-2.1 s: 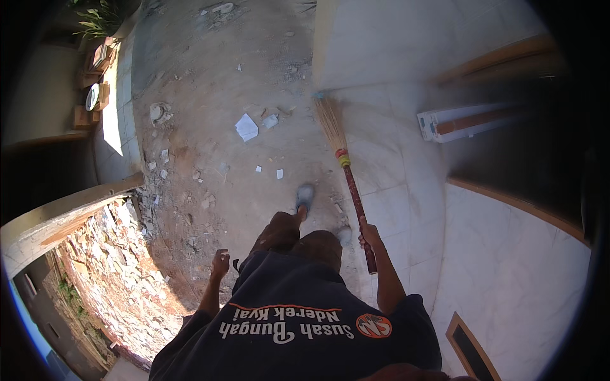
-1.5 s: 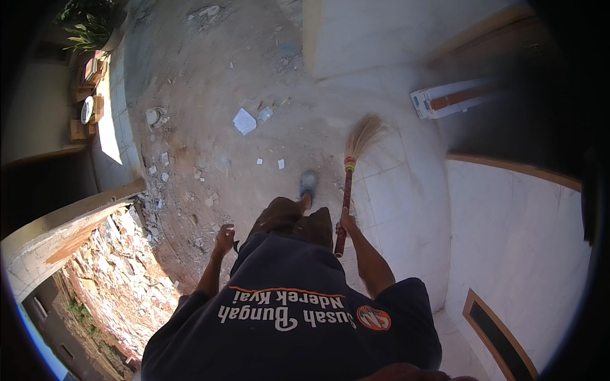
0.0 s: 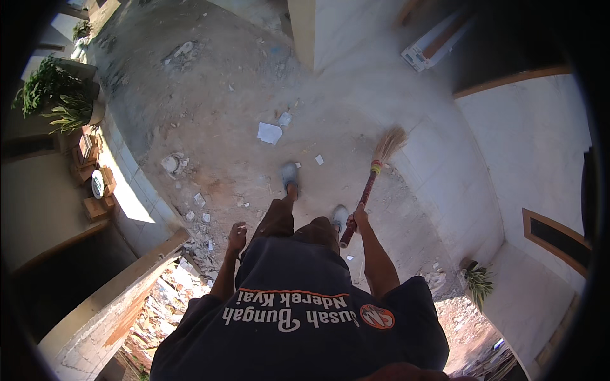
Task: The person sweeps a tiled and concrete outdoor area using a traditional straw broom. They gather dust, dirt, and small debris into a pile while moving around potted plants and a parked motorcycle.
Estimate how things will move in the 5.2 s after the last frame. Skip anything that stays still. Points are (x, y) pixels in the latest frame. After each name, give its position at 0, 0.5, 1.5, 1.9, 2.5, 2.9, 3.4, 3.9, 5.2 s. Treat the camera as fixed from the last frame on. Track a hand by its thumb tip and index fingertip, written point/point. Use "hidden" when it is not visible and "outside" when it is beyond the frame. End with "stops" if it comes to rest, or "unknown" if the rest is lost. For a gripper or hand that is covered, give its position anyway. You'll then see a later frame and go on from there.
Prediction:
straw broom with red handle: (375, 172) (345, 161) (322, 220) (290, 232) (222, 109) (228, 175) (214, 115) (238, 155) (442, 216)
large white paper piece: (270, 133) (267, 96) hidden hidden hidden hidden hidden hidden hidden
crumpled bluish-white wrapper: (285, 119) (274, 112) (286, 116) (286, 116) (286, 116) (286, 116) (260, 93) (200, 47) (260, 61)
left hand: (245, 228)/(244, 224) (229, 193)/(230, 188) (195, 236)/(195, 231) (188, 186)/(189, 184) (171, 147)/(173, 145) (173, 139)/(176, 137) (172, 140)/(174, 138) (198, 128)/(200, 125) (314, 132)/(317, 129)
right hand: (361, 203)/(352, 216) (346, 220)/(340, 235) (308, 262)/(305, 266) (273, 258)/(272, 264) (211, 156)/(214, 160) (210, 207)/(216, 213) (199, 154)/(206, 158) (215, 211)/(222, 212) (404, 243)/(393, 244)

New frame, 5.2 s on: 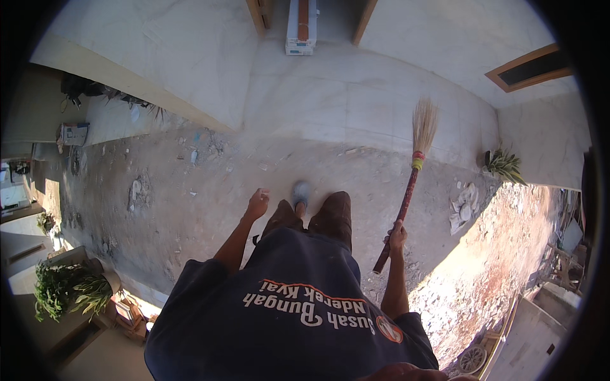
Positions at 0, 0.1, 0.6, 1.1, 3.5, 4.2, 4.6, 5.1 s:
straw broom with red handle: (416, 170) (420, 156) (385, 114) (394, 94) (324, 130) (289, 97) (310, 126) (308, 145)
left hand: (266, 197)/(267, 191) (263, 200)/(263, 193) (225, 253)/(221, 248) (84, 74)/(67, 101) (99, 13)/(63, 45) (97, 12)/(56, 47) unknown
right hand: (400, 219)/(393, 225) (407, 200)/(400, 208) (389, 142)/(389, 153) (401, 133)/(399, 144) (367, 144)/(377, 151) (313, 113)/(323, 122) (366, 144)/(377, 152) (351, 158)/(361, 167)

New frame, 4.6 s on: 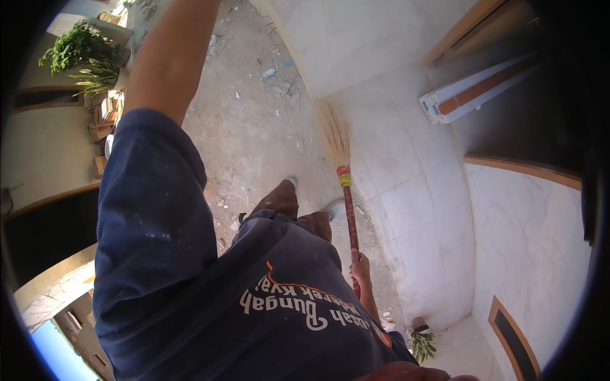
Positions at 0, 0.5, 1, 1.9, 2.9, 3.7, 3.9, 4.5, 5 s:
straw broom with red handle: (346, 187) (330, 192) (386, 253) (269, 167) (147, 108) (130, 80) (133, 79) (113, 62) (123, 51)
right hand: (355, 249)/(353, 260) (338, 238)/(337, 249) (348, 292)/(343, 296) (306, 211)/(320, 217) (168, 87)/(170, 89) (134, 58)/(139, 60) (136, 55)/(141, 57) (119, 47)/(121, 48) (125, 37)/(130, 37)

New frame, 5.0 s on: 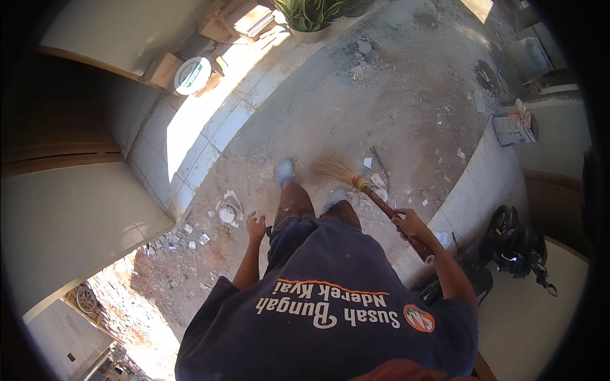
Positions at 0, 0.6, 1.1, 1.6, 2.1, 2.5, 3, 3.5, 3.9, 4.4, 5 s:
straw broom with red handle: (366, 189) (339, 141) (367, 104) (442, 79) (463, 56) (468, 21) (465, 3) outside outside outside outside
left hand: (263, 215)/(254, 212) (238, 142)/(232, 139) (276, 126)/(268, 123) (344, 78)/(334, 73) (381, 42)/(373, 39) (399, 12)/(392, 10) outside outside outside outside (471, 6)/(468, 7)
right hand: (395, 220)/(394, 213) (346, 195)/(350, 191) (378, 149)/(378, 149) (438, 109)/(438, 111) (462, 70)/(462, 78) (469, 32)/(471, 39) (469, 10)/(470, 16) outside/(475, 5) outside outside outside

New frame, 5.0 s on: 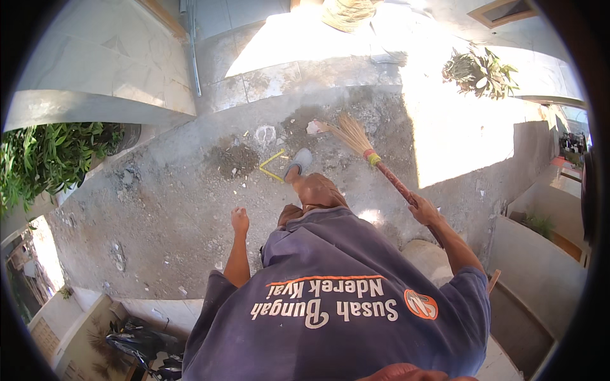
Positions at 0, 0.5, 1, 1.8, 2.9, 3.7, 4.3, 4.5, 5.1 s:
straw broom with red handle: (378, 164) (368, 169) (333, 208) (431, 191) (309, 247) (245, 276) (251, 327) (280, 334) (330, 349)
bent yellow strip: (262, 168) (262, 168) (261, 253) (221, 234) stops
pink and white wrapper: (315, 128) (300, 160) (202, 212) stops
left hand: (244, 207)/(236, 206) (289, 255)/(283, 255) (297, 266)/(291, 266) (304, 259)/(295, 257) (313, 290)/(309, 291) (286, 296)/(288, 295) (320, 292)/(325, 290) (340, 282)/(345, 279) (377, 260)/(381, 256)
right hand: (412, 207)/(413, 193) (390, 205)/(392, 199) (376, 228)/(370, 222) (473, 224)/(470, 213) (366, 259)/(360, 247) (274, 282)/(271, 268) (245, 315)/(239, 308) (266, 321)/(264, 314) (343, 337)/(342, 336)

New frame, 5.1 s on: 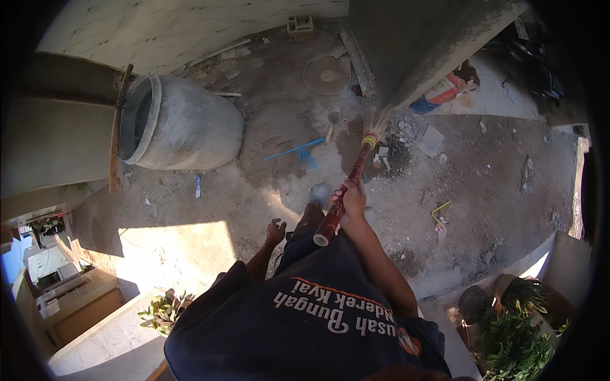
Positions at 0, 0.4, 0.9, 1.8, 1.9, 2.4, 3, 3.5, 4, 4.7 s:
straw broom with red handle: (367, 148) (351, 118) (350, 132) (378, 146) (383, 155) (367, 139) (393, 202) (427, 232) (448, 236) (471, 216)
left hand: (285, 223)/(279, 220) (270, 197)/(265, 193) (261, 222)/(255, 220) (268, 204)/(264, 199) (267, 204)/(261, 200) (271, 207)/(266, 201) (285, 213)/(279, 207) (311, 204)/(305, 196) (319, 203)/(313, 194) (343, 195)/(337, 187)
right hand: (347, 181)/(348, 180) (367, 146)/(364, 147) (362, 155)/(359, 157) (378, 164)/(375, 164) (374, 174)/(374, 175) (371, 166)/(370, 167) (408, 253)/(403, 247) (413, 285)/(417, 275) (425, 278)/(432, 269) (461, 252)/(462, 246)

